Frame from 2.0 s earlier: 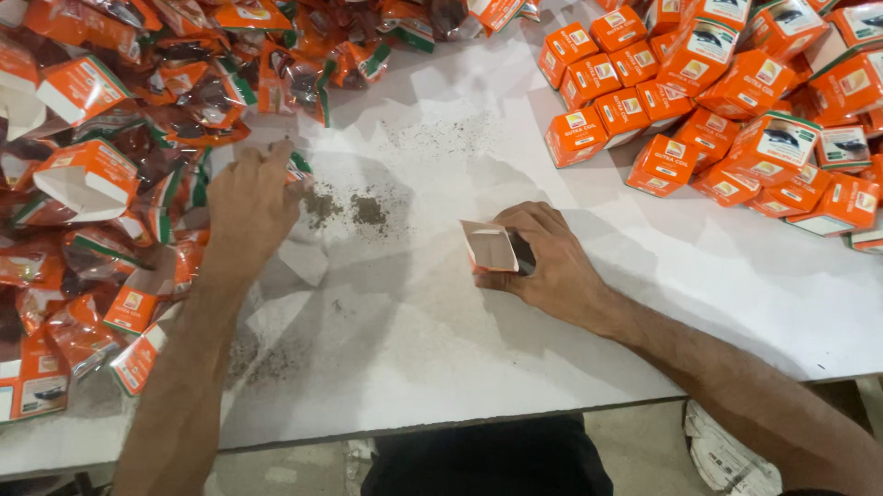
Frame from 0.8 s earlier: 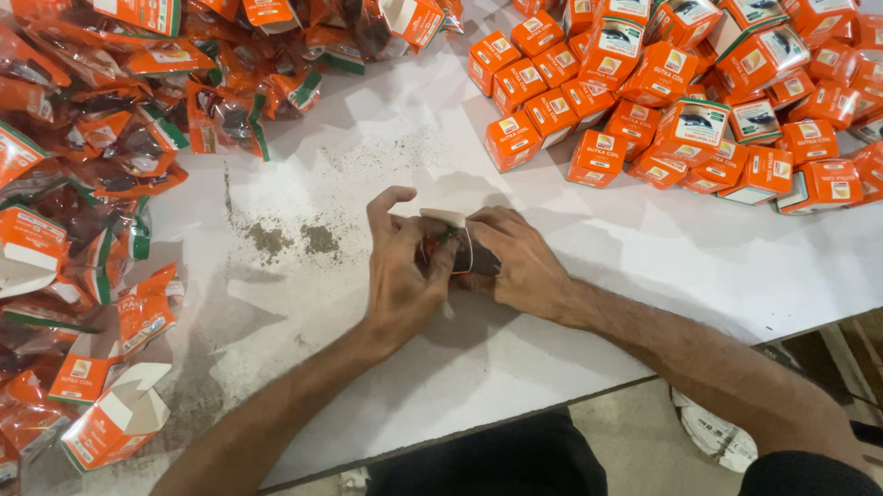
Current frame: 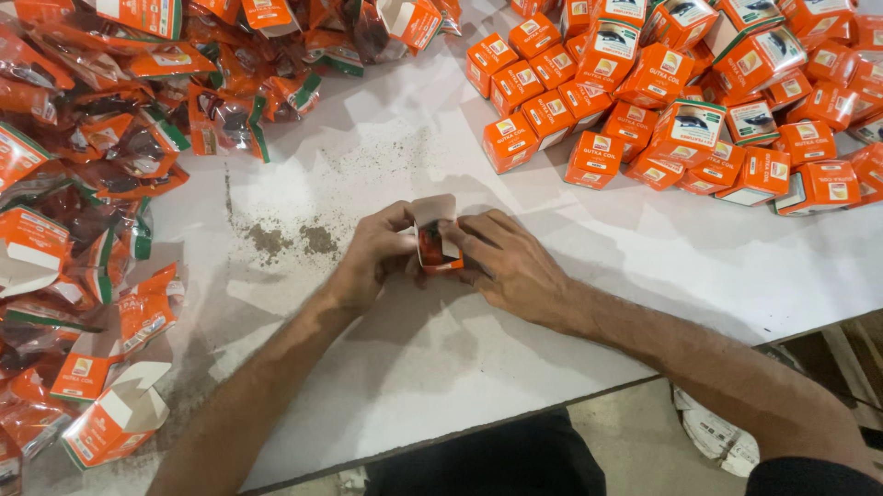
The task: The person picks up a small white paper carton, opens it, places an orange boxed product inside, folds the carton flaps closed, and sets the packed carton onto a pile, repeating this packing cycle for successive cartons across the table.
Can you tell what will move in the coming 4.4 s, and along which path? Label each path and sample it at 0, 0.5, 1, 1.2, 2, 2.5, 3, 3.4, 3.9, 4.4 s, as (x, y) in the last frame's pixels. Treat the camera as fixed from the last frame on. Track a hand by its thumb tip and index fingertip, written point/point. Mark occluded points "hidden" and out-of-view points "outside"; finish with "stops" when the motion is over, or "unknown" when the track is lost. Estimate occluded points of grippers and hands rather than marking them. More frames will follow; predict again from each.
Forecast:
orange paper carton: (439, 240) (449, 250) (473, 259) (475, 245) (696, 103) (661, 96) stops
orange paper carton: hidden hidden hidden hidden hidden hidden hidden outside outside (490, 160)
left hand: (421, 247)/(433, 228) (432, 261)/(445, 233) (475, 257)/(482, 225) (442, 275)/(444, 260) (484, 254)/(478, 231) (514, 290)/(509, 264) (471, 224)/(458, 189) outside (249, 87)/(126, 9) (419, 150)/(375, 96)
right hand: (464, 278)/(444, 225) (464, 280)/(467, 240) (464, 258)/(469, 214) (489, 270)/(492, 221) (601, 173)/(652, 117) outside (680, 286)/(584, 246) (500, 298)/(476, 248) (500, 249)/(474, 203) (506, 182)/(484, 172)

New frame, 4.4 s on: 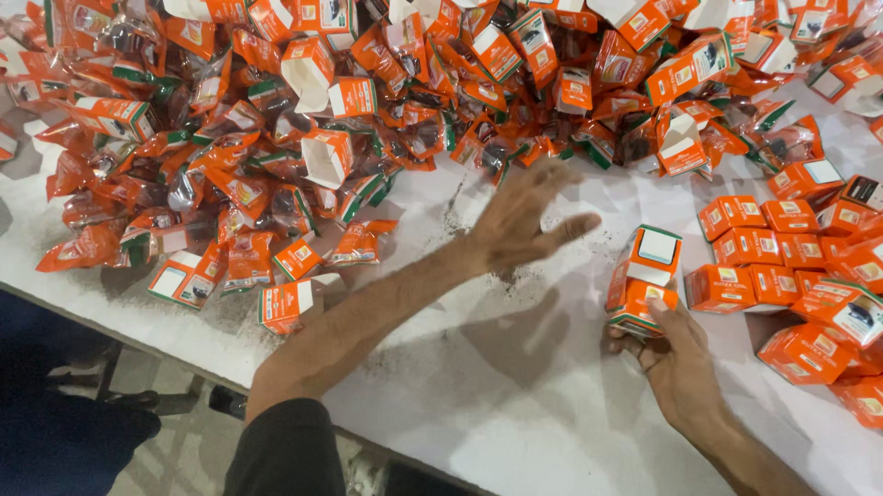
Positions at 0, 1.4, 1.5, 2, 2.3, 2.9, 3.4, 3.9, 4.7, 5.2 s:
orange paper carton: (643, 282) (640, 352) (605, 362) (592, 370) (584, 368) (572, 349) (561, 349) (563, 359) (561, 361) (756, 286)
orange paper carton: hidden (488, 249) (488, 249) (488, 249) (488, 249) (488, 249) (488, 249) (488, 249) (488, 249) (558, 328)
orange plastic product pouch: hidden (636, 341) (595, 347) (573, 361) (572, 351) (565, 346) (558, 353) hidden hidden hidden
left hand: (601, 243)/(590, 190) (596, 369)/(607, 367) (574, 372)/(581, 371) (550, 370)/(575, 364) (554, 370)/(577, 349) (566, 350)/(561, 335) (547, 343)/(564, 345) (555, 361)/(579, 344) (535, 379)/(545, 367) (544, 306)/(548, 296)
right hand: (649, 306)/(630, 288) (612, 361)/(615, 334) (593, 371)/(601, 338) (577, 385)/(593, 347) (558, 382)/(584, 352) (554, 385)/(589, 344) (560, 387)/(574, 347) (557, 387)/(581, 361) (558, 385)/(583, 344) (548, 385)/(604, 326)

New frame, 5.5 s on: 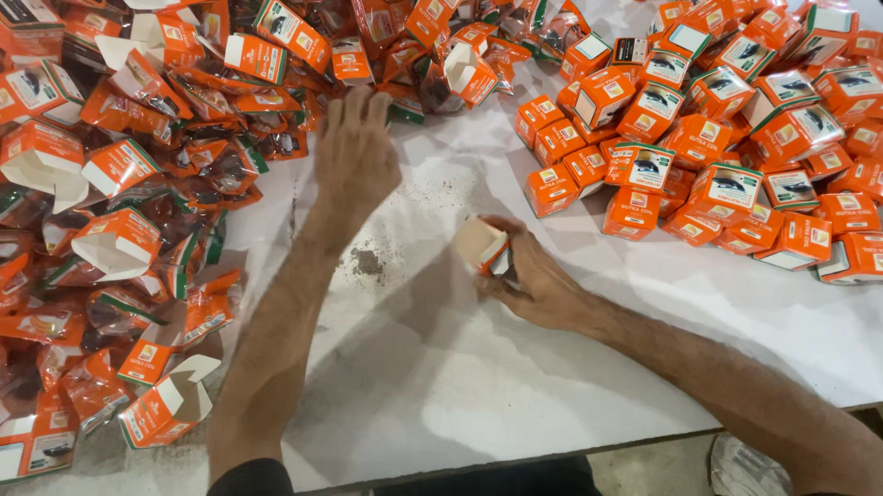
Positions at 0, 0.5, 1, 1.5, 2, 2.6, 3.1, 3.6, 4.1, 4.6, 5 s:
orange paper carton: (486, 248) (482, 258) (492, 258) (483, 262) (466, 261) (459, 249) (470, 257) (486, 259) (511, 210) (562, 160) (555, 166)
orange paper carton: (469, 74) (469, 74) (469, 74) (469, 74) (469, 74) (469, 74) (469, 74) (469, 74) (469, 74) (469, 74) (512, 142)
orange plastic product pouch: (356, 117) (395, 230) (473, 265) (467, 259) (465, 255) (457, 250) hidden hidden hidden hidden hidden
left hand: (391, 144)/(391, 111) (421, 235)/(400, 229) (465, 298)/(464, 261) (463, 257)/(454, 230) (460, 254)/(461, 244) (456, 255)/(459, 241) (455, 247)/(468, 228) (468, 275)/(467, 261) (455, 271)/(451, 246) (464, 130)/(452, 103) (497, 163)/(497, 146)
right hand: (478, 282)/(490, 217) (477, 291)/(482, 239) (481, 293)/(481, 241) (477, 295)/(479, 238) (477, 287)/(482, 230) (483, 284)/(464, 235) (485, 284)/(477, 256) (477, 281)/(493, 244) (495, 242)/(498, 191) (535, 196)/(541, 151) (520, 230)/(556, 167)

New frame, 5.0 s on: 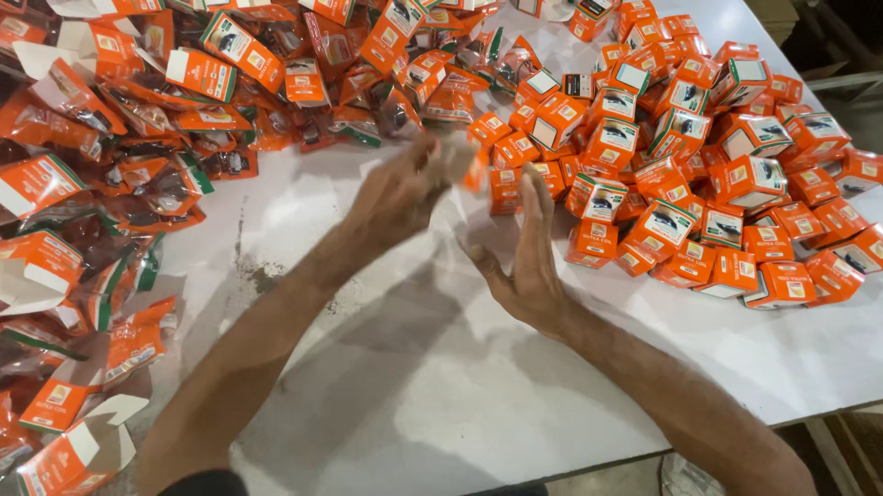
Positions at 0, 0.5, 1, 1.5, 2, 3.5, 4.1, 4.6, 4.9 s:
orange paper carton: (462, 165) (438, 267) (442, 269) (451, 277) (445, 276) (440, 280) (542, 144) stops
orange paper carton: (306, 83) (306, 83) (306, 83) (306, 83) (306, 83) (306, 83) (306, 83) (467, 228) (455, 244)
orange plastic product pouch: (397, 113) (395, 115) (370, 222) (431, 272) (427, 271) hidden hidden hidden hidden
left hand: (447, 185)/(447, 168) (415, 123)/(403, 83) (390, 226)/(375, 207) (433, 289)/(432, 267) (422, 257)/(429, 246) (421, 306)/(417, 296) (336, 142)/(326, 105) (434, 182)/(447, 159) (368, 155)/(371, 110)
right hand: (469, 252)/(502, 191) (432, 297)/(442, 243) (434, 311)/(439, 261) (433, 308)/(438, 263) (431, 306)/(449, 243) (431, 304)/(451, 261) (465, 246)/(484, 201) (457, 262)/(480, 201) (446, 276)/(456, 221)

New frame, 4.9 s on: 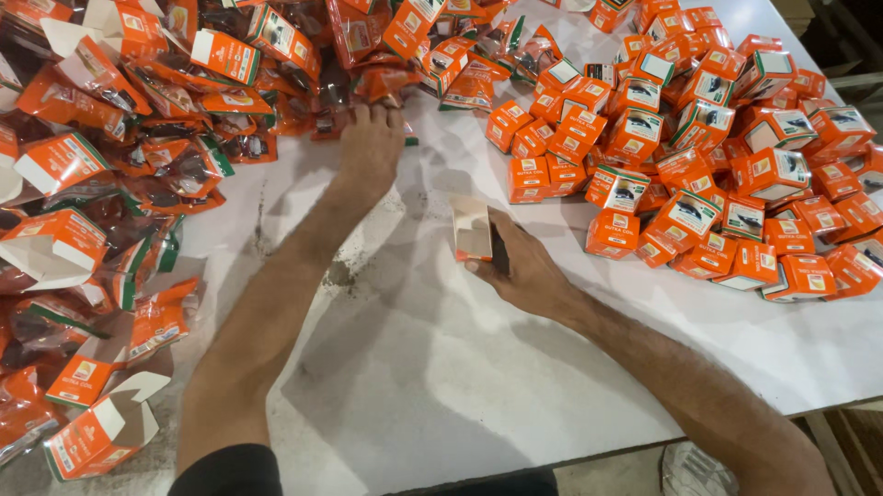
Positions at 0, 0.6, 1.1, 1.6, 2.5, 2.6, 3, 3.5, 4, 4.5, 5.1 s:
orange paper carton: (475, 234) (470, 258) (469, 261) (459, 264) (461, 267) (464, 265) (464, 265) (564, 160) (554, 229) stops
orange paper carton: hidden hidden hidden hidden hidden hidden hidden hidden hidden (386, 147) (421, 167)
orange plastic product pouch: (384, 127) (437, 260) (453, 259) (448, 268) hidden hidden hidden hidden hidden hidden hidden
orange plastic product pouch: hidden hidden hidden hidden hidden hidden hidden hidden hidden (342, 245) (358, 260)
orange plastic product pouch: hidden hidden hidden hidden hidden hidden hidden hidden hidden (278, 201) (290, 240)
left hand: (390, 143)/(395, 99) (437, 267)/(413, 251) (451, 282)/(459, 252) (447, 254)/(452, 240) (444, 285)/(457, 256) (446, 285)/(450, 261) (443, 293)/(448, 275) (196, 86)/(121, 50) (235, 30)/(185, 31) (332, 98)/(291, 56) (263, 69)/(193, 20)
right hand: (468, 265)/(479, 210) (457, 291)/(463, 252) (449, 299)/(458, 252) (452, 296)/(474, 240) (455, 289)/(479, 254) (454, 288)/(482, 253) (453, 292)/(472, 244) (471, 244)/(487, 201) (450, 278)/(437, 236) stops

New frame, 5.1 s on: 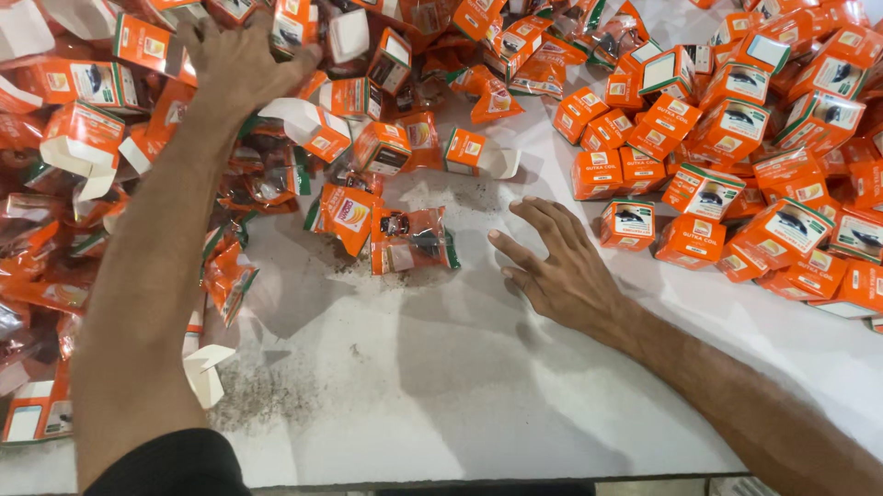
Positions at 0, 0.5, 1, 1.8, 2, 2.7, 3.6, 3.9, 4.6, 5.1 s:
orange paper carton: (479, 154) (479, 154) (518, 155) (516, 274) (538, 285) (515, 279) (499, 275) (509, 276) (515, 279) (653, 174)
orange paper carton: (309, 128) (436, 129) (421, 150) (396, 184) (396, 184) (396, 184) (396, 184) (396, 184) (396, 184) (424, 196)
orange plastic product pouch: (411, 240) (411, 240) (411, 240) (450, 257) (516, 297) (502, 275) hidden hidden hidden hidden
left hand: (329, 47)/outside (432, 145)/(422, 89) (490, 174)/(503, 133) (454, 279)/(451, 240) (497, 318)/(500, 310) (497, 265)/(483, 233) (496, 261)/(500, 260) (503, 278)/(512, 249) (492, 313)/(490, 301) (430, 218)/(427, 193)
right hand: (505, 274)/(493, 232) (504, 277)/(501, 228) (516, 273)/(524, 231) (516, 307)/(524, 252) (520, 302)/(519, 261) (506, 313)/(516, 257) (515, 308)/(510, 263) (513, 304)/(523, 266) (509, 307)/(524, 249) (537, 254)/(586, 201)

